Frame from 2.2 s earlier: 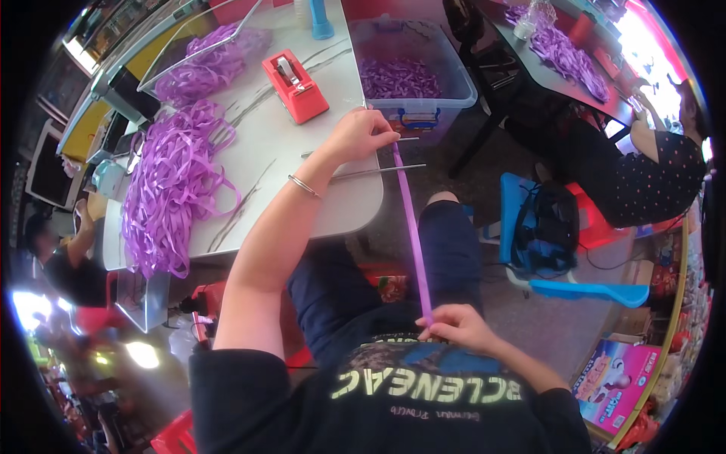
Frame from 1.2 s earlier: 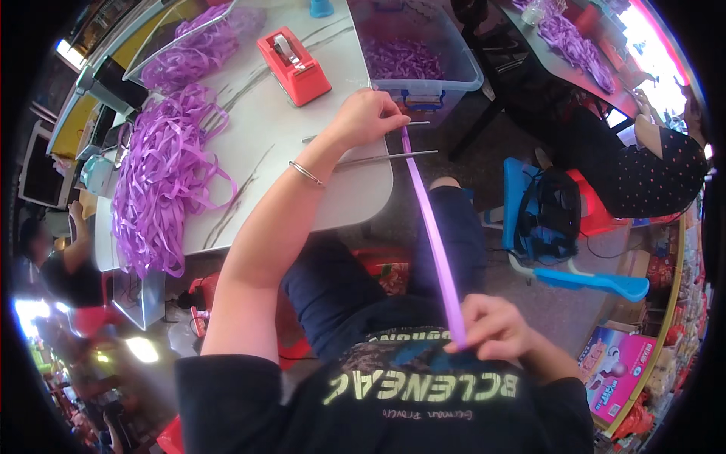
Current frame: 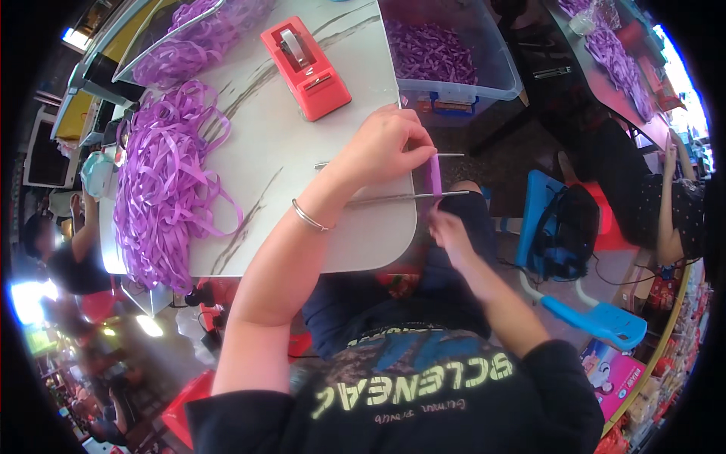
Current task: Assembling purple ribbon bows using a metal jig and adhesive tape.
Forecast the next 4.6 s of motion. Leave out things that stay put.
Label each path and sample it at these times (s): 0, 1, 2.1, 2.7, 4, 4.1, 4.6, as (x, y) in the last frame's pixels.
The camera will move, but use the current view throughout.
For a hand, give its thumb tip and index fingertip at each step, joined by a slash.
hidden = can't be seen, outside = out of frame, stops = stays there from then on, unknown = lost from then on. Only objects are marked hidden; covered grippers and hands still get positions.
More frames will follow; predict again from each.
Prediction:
purple ribbon: (434, 176) (439, 175) (440, 187) (438, 207) stops
left hand: (427, 150)/(423, 150) (432, 145)/(426, 143) (419, 208)/(438, 208) (414, 192)/(447, 203) (431, 203)/(443, 217) (433, 203)/(446, 217) (408, 204)/(436, 211)
right hand: (431, 215)/(422, 223) (439, 140)/(430, 147) (437, 196)/(433, 199) (457, 203)/(454, 214) (331, 92)/(341, 97) (334, 90)/(345, 95) (336, 102)/(349, 98)

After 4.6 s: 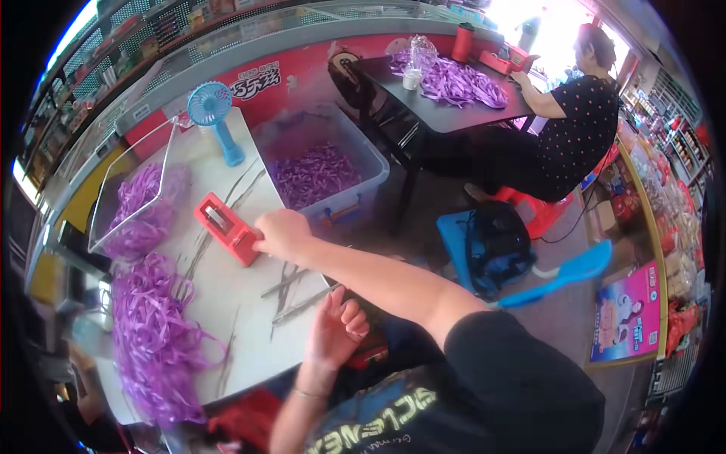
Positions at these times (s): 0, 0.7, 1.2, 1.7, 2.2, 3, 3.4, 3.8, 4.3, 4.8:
purple ribbon: (328, 281) (329, 279) (335, 274) (337, 271) (335, 271) (334, 271) (337, 270) (337, 272) (335, 271) (325, 262)
right hand: (255, 249)/(263, 243) (331, 265)/(341, 260) (343, 264)/(356, 252) (344, 261)/(326, 265) (339, 263)/(330, 273) (350, 244)/(347, 269) (344, 263)/(345, 271) (338, 271)/(338, 279) (350, 253)/(351, 269) (334, 264)/(348, 261)

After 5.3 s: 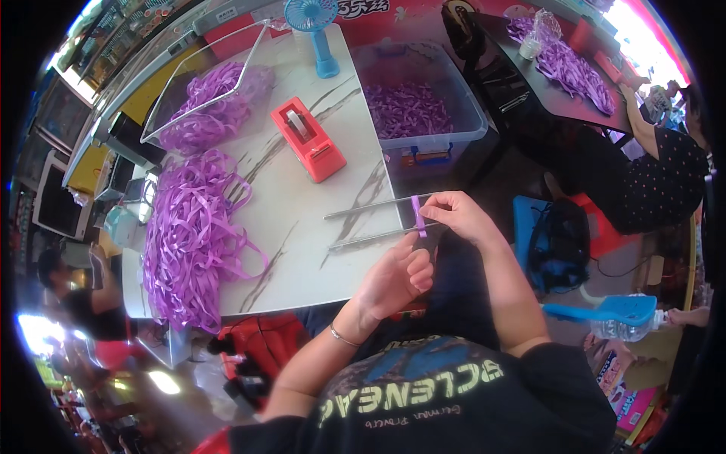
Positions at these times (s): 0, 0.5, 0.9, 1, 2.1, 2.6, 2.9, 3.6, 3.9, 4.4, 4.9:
purple ribbon: (419, 216) (417, 216) (417, 215) (417, 216) (486, 227) (473, 277) (461, 271) (460, 251) (460, 249) (453, 243) (463, 243)
left hand: (412, 247)/(415, 247) (409, 247)/(414, 247) (410, 244)/(417, 247) (408, 246)/(416, 247) (408, 248)/(432, 235) (451, 277)/(466, 258) (442, 280)/(447, 264) (435, 266)/(437, 248) (434, 263)/(435, 247) (430, 257)/(432, 244) (444, 257)/(442, 237)
right hand: (422, 210)/(421, 214) (412, 212)/(407, 217) (423, 206)/(406, 211) (425, 203)/(404, 210) (485, 221)/(469, 208) (475, 285)/(451, 227) (473, 294)/(451, 231) (458, 262)/(464, 235) (458, 256)/(464, 242) (455, 258)/(457, 219) (475, 244)/(472, 229)

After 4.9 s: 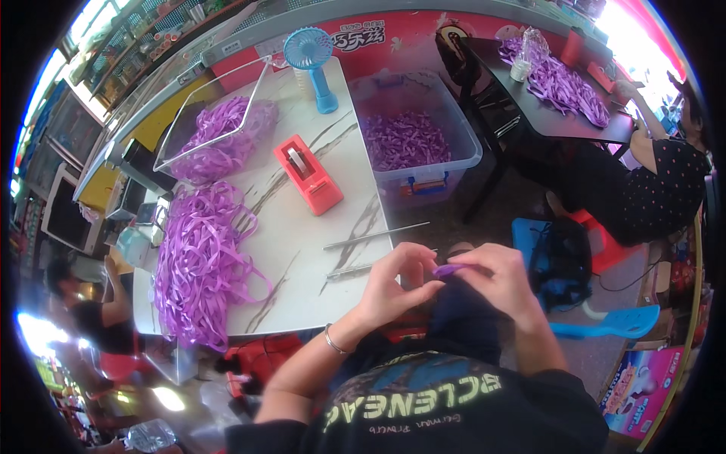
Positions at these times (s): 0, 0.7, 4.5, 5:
left hand: (434, 283)/(431, 265) (470, 347)/(475, 333) unknown
right hand: (463, 270)/(459, 256) (464, 279)/(464, 273) (464, 264)/(477, 244) (465, 267)/(479, 246)

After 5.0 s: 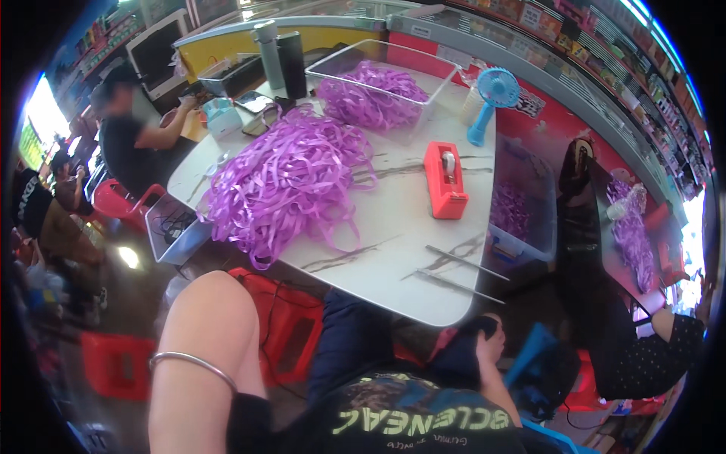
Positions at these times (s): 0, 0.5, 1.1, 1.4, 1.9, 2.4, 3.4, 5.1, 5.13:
purple ribbon: hidden hidden hidden (340, 217) (345, 213) (383, 250) (485, 317) (464, 322) (465, 331)

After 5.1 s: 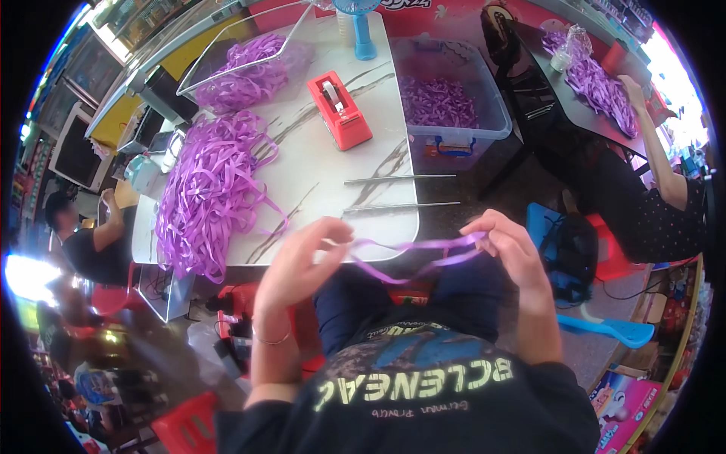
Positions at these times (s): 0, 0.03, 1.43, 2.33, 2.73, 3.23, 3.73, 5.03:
purple ribbon: (411, 250) (421, 258) (458, 234) (470, 232) (470, 231) (467, 235) (438, 237) (444, 262)
left hand: (332, 245)/(341, 232) (347, 248)/(354, 227) (459, 216)/(472, 220) (390, 219)/(393, 235) (379, 215)/(381, 229) (388, 205)/(393, 223) (422, 222)/(426, 236) (437, 260)/(426, 267)
right hand: (491, 234)/(474, 227) (487, 238)/(469, 231) (451, 263)/(439, 257) (530, 248)/(531, 240) (543, 240)/(545, 230) (514, 258)/(517, 247) (455, 242)/(458, 228) (461, 259)/(448, 266)

